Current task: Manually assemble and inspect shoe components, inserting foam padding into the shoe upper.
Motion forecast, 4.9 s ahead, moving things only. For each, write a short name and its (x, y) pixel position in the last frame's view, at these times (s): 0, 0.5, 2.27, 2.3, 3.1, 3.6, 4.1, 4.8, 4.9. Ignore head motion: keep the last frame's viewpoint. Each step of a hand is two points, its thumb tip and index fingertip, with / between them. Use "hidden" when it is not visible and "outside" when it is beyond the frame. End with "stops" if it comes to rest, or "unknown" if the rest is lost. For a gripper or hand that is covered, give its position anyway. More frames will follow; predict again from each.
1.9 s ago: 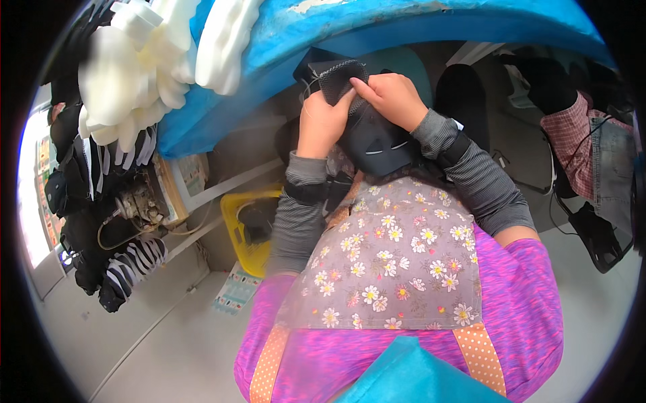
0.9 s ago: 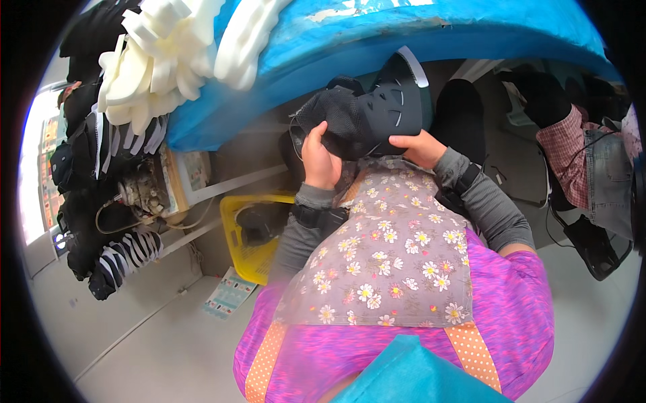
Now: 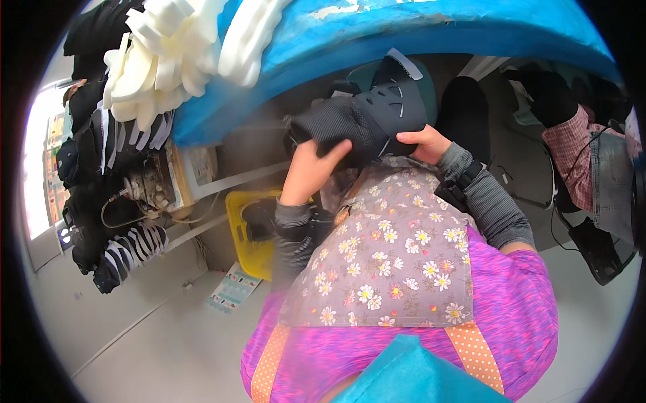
black shoe upper with mesh lining: (363, 121) (368, 112) (375, 113) (375, 113) (384, 106) stops
left hand: (349, 145)/(342, 134) (351, 109)/(338, 111) (351, 73)/(339, 86) (351, 71)/(340, 85) (365, 64)/(350, 73) (366, 55)/(350, 66) (367, 67)/(353, 76) stops
right hand: (400, 134)/(383, 120) (391, 126)/(371, 122) (391, 127)/(376, 116) (393, 124)/(379, 114) (399, 119)/(388, 107) stops

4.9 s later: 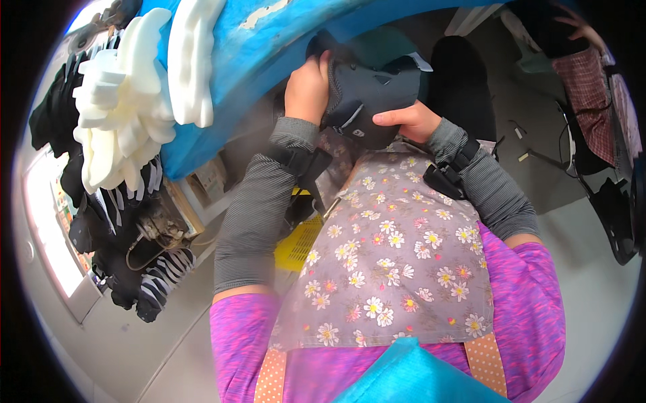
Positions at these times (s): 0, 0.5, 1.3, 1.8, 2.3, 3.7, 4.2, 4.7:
black shoe upper with mesh lining: (361, 95) (355, 95) (360, 99) (360, 97) (344, 98) (342, 100) (340, 104) (350, 104)
left hand: (326, 54)/(316, 67) (321, 53)/(312, 69) (325, 58)/(324, 69) (318, 61)/(319, 71) (293, 72)/(305, 78) (306, 91)/(303, 97) (307, 59)/(295, 71) (316, 55)/(308, 69)
right hand: (377, 118)/(362, 102) (378, 114)/(361, 98) (381, 117)/(364, 100) (379, 109)/(364, 95) (373, 121)/(360, 99) (362, 102)/(346, 103) (365, 113)/(350, 100) (369, 126)/(354, 111)

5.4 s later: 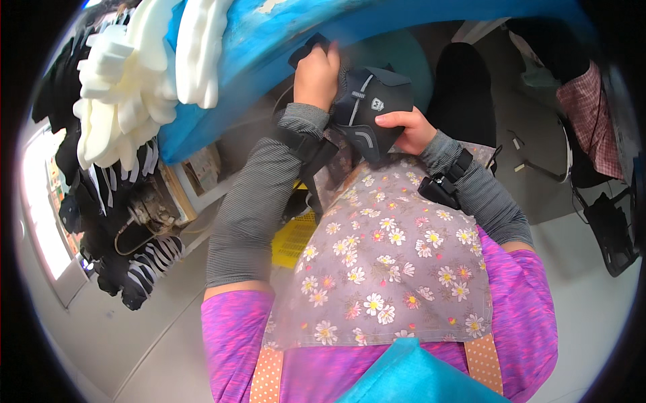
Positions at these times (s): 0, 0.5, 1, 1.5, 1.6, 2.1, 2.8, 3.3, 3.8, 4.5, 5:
black shoe upper with mesh lining: (361, 102) (358, 103) (360, 104) (359, 105) (358, 102) (362, 102) (363, 100) (349, 100) (346, 100) (343, 110) (358, 107)
left hand: (335, 52)/(329, 51) (323, 46)/(312, 63) (334, 44)/(324, 53) (322, 46)/(312, 60) (325, 45)/(314, 58) (331, 41)/(326, 48) (331, 39)/(327, 49) (289, 54)/(307, 61) (279, 64)/(300, 78) (292, 87)/(287, 78) (331, 44)/(325, 48)
right hand: (380, 119)/(365, 105) (380, 118)/(360, 103) (378, 121)/(361, 105) (384, 117)/(365, 107) (384, 114)/(366, 104) (382, 119)/(363, 102) (384, 116)/(366, 99) (370, 133)/(353, 115) (382, 122)/(369, 101) (377, 141)/(358, 115) (395, 106)/(367, 103)

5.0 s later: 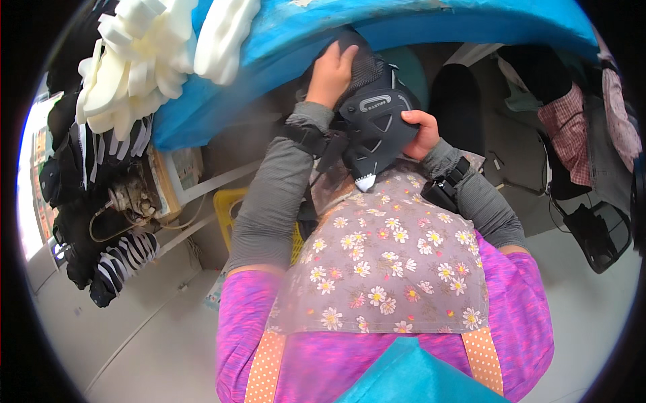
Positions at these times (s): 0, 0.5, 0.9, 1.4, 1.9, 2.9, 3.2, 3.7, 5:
black shoe upper with mesh lining: (369, 109) (378, 106) (381, 114) (383, 117) (387, 119) (388, 114) (386, 115) (386, 115) (378, 113)
left hand: (354, 48)/(346, 51) (363, 41)/(351, 45) (363, 51)/(354, 62) (363, 42)/(350, 52) (365, 52)/(357, 59) (369, 52)/(363, 58) (367, 51)/(361, 55) (368, 49)/(360, 56) (366, 48)/(353, 59)
right hand: (404, 111)/(378, 106) (430, 110)/(391, 99) (424, 105)/(394, 102) stops

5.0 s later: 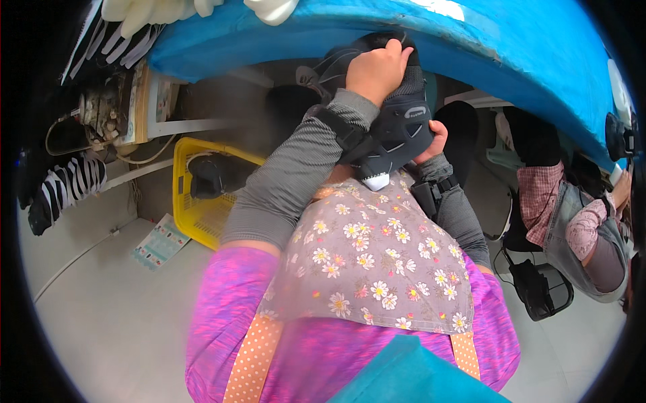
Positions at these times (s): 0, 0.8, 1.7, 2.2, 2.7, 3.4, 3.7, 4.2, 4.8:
black shoe upper with mesh lining: (391, 115) (395, 108) (442, 113) (549, 236) (489, 175) (466, 157) (458, 146) (454, 152) (456, 151)
left hand: (412, 54)/(393, 58) (401, 49)/(383, 51) (355, 13)/outside (568, 202)/(545, 97) (512, 83)/(483, 62) (485, 57)/(454, 48) (473, 57)/(445, 38) (457, 60)/(432, 36) (431, 73)/(412, 58)
right hand: (434, 122)/(410, 110) (431, 111)/(408, 101) (540, 172)/(486, 85) unknown

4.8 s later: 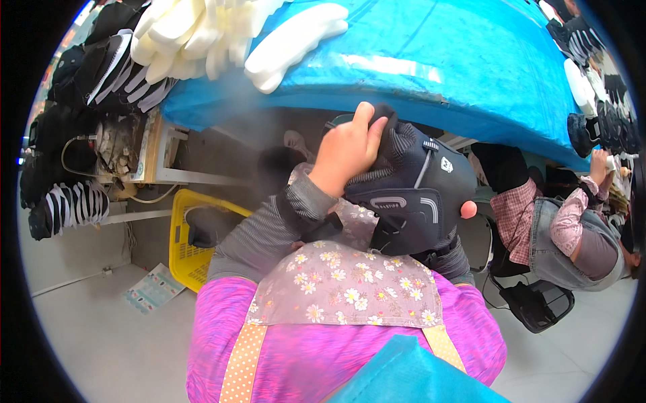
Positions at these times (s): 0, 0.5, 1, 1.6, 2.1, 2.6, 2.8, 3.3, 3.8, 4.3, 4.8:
black shoe upper with mesh lining: (409, 181) (416, 164) (406, 164) (393, 180) (396, 159) (392, 149) (387, 144) (390, 170) (397, 184) (402, 195) (402, 191)
left hand: (382, 123)/(367, 114) (388, 158)/(380, 126) (399, 190)/(392, 164) (372, 232)/(394, 196) (345, 195)/(367, 174) (367, 109)/(365, 123) (343, 109)/(347, 93) (368, 116)/(356, 118) (379, 130)/(366, 132) (391, 141)/(378, 140) (381, 144)/(370, 145)

